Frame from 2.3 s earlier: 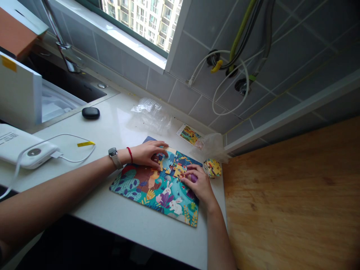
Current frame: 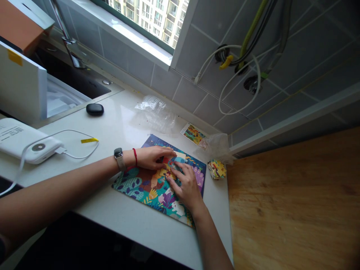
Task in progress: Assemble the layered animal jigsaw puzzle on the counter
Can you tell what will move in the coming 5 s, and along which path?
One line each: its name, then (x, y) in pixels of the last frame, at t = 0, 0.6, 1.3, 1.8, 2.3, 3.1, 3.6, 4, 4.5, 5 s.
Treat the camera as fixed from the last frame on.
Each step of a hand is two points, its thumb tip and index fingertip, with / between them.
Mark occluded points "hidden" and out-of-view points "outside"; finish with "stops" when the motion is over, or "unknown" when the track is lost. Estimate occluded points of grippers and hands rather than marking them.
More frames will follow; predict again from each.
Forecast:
yellow puzzle piece with brown markings: (217, 168) (216, 171) (217, 168) (199, 168) (184, 171) (180, 174) (181, 171) (184, 166) stops
left hand: (167, 166)/(178, 159) (164, 182)/(176, 167) (161, 174)/(173, 162) (171, 168)/(175, 161) (172, 165)/(178, 161) (177, 169)/(175, 169) (176, 169)/(173, 171) (178, 165)/(172, 167) (176, 164)/(177, 164) (175, 164)/(175, 164)
right hand: (169, 177)/(168, 168) (212, 166)/(210, 163) (212, 165)/(216, 162) (194, 170)/(204, 158) (179, 179)/(186, 161) (175, 184)/(181, 163) (184, 173)/(188, 161) (188, 170)/(188, 168) (192, 169)/(188, 167) (189, 170)/(188, 163)

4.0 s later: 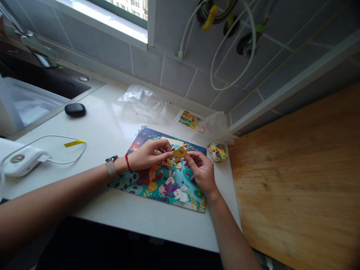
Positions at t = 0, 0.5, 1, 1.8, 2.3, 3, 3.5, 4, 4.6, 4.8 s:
yellow puzzle piece with brown markings: (180, 154) (182, 155) (184, 156) (192, 159) (192, 160) (204, 158) stops
yellow and dark teal puzzle piece: (217, 151) (217, 151) (217, 151) (217, 151) (217, 151) (218, 151) (214, 150) (214, 150) (179, 162) (174, 162)
left hand: (173, 153)/(168, 156) (171, 153)/(172, 153) (171, 153)/(171, 153) (172, 159)/(173, 157) (172, 160)/(173, 158) (171, 161)/(173, 159) (171, 161)/(173, 159) (166, 144)/(172, 135) (163, 137)/(167, 131) (166, 142)/(169, 140)
right hand: (185, 157)/(186, 154) (189, 155)/(186, 153) (186, 157)/(185, 150) (194, 159)/(191, 151) (194, 160)/(191, 154) (222, 150)/(220, 146) (214, 152)/(219, 144) (214, 153)/(216, 145) (186, 166)/(183, 151) (188, 161)/(184, 149)

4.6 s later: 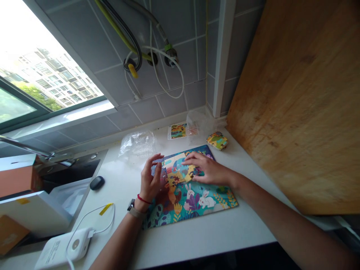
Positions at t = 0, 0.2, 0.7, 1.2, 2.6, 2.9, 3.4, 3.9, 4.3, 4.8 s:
yellow and dark teal puzzle piece: (190, 172) (186, 174) (183, 178) (179, 190) (176, 192) stops
green and yellow puzzle piece: (217, 140) (217, 140) (217, 140) (217, 140) (217, 140) (217, 140) (213, 141) (190, 165) (180, 177) (179, 169)
left hand: (160, 163)/(160, 156) (165, 164)/(168, 161) (171, 172)/(179, 167) (174, 174)/(179, 168) (174, 181)/(179, 170) (172, 174)/(179, 169) (175, 176)/(179, 169) (175, 175)/(179, 170) (173, 171)/(178, 170) (175, 174)/(171, 176)
right hand: (195, 173)/(183, 162) (195, 167)/(185, 159) (188, 190)/(184, 174) (185, 202)/(176, 184) (185, 181)/(179, 174) (202, 149)/(200, 145) (214, 145)/(209, 141) (191, 169)/(182, 159) (184, 186)/(173, 176) (186, 172)/(179, 163)

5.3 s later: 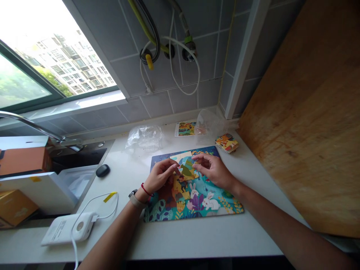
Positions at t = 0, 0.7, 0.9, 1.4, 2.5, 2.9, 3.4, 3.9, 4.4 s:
green and yellow puzzle piece: (187, 170) (181, 173) (181, 173) (177, 180) (172, 193) stops
orange patterned puzzle piece: (227, 142) (227, 142) (227, 142) (227, 142) (225, 143) (212, 148) (184, 176) (179, 173) (182, 172)
left hand: (178, 165)/(178, 169) (178, 167)/(178, 167) (177, 167)/(176, 168) (173, 172)/(176, 173) (176, 171)/(177, 169) (178, 169)/(180, 170) (179, 170)/(180, 159) (174, 172)/(180, 166) (176, 175)/(185, 167)
right hand: (191, 166)/(191, 161) (191, 174)/(187, 165) (191, 178)/(186, 165) (196, 173)/(191, 163) (224, 145)/(223, 135) (209, 151)/(208, 143) (191, 179)/(180, 168) (194, 162)/(193, 157) (192, 164)/(189, 163)

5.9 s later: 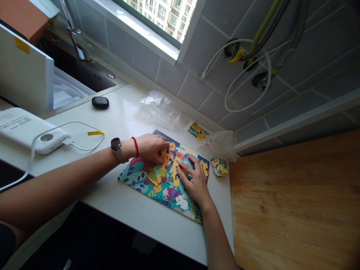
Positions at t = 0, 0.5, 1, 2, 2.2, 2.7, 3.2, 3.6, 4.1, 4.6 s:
yellow puzzle piece with brown markings: (204, 169) (204, 169) (204, 169) (204, 169) (204, 168) (203, 168) (202, 173) (200, 177) (181, 175) (181, 174)
left hand: (162, 162)/(167, 151) (166, 165)/(170, 154) (170, 163)/(174, 154) (166, 161)/(172, 154) (166, 161)/(171, 154) (169, 161)/(171, 154) (173, 155)/(171, 154) (174, 155)/(173, 153) (177, 168)/(181, 166) (177, 165)/(178, 166)
right hand: (179, 171)/(178, 163) (179, 171)/(178, 162) (179, 171)/(178, 162) (181, 171)/(180, 162) (191, 167)/(187, 160) (202, 167)/(206, 158) (196, 172)/(203, 164) (201, 168)/(206, 170) (190, 169)/(188, 165) (189, 168)/(190, 166)

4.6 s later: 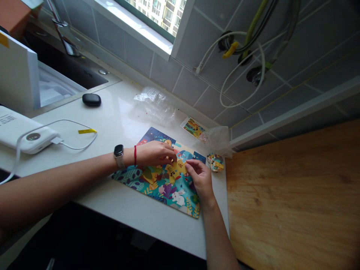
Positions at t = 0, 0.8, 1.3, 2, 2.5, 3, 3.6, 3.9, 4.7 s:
yellow puzzle piece with brown markings: (177, 170) (177, 168) (187, 176) stops
yellow and black patterned puzzle piece: (215, 162) (215, 162) (216, 163) (222, 165) (183, 166) (181, 160) hidden hidden (177, 160)
left hand: (172, 162)/(174, 163) (171, 162)/(173, 162) (166, 179)/(179, 160) (162, 180)/(178, 159) (174, 157)/(180, 155) (171, 154)/(180, 153) (185, 164)/(193, 164) (184, 160)/(195, 159) (182, 152)/(187, 153)
right hand: (185, 164)/(185, 162) (186, 165)/(186, 159) (215, 159)/(217, 157) (218, 160)/(224, 158) (180, 168)/(181, 158) (188, 166)/(182, 157) (153, 199)/(162, 172) (170, 184)/(184, 160) (212, 158)/(205, 152)

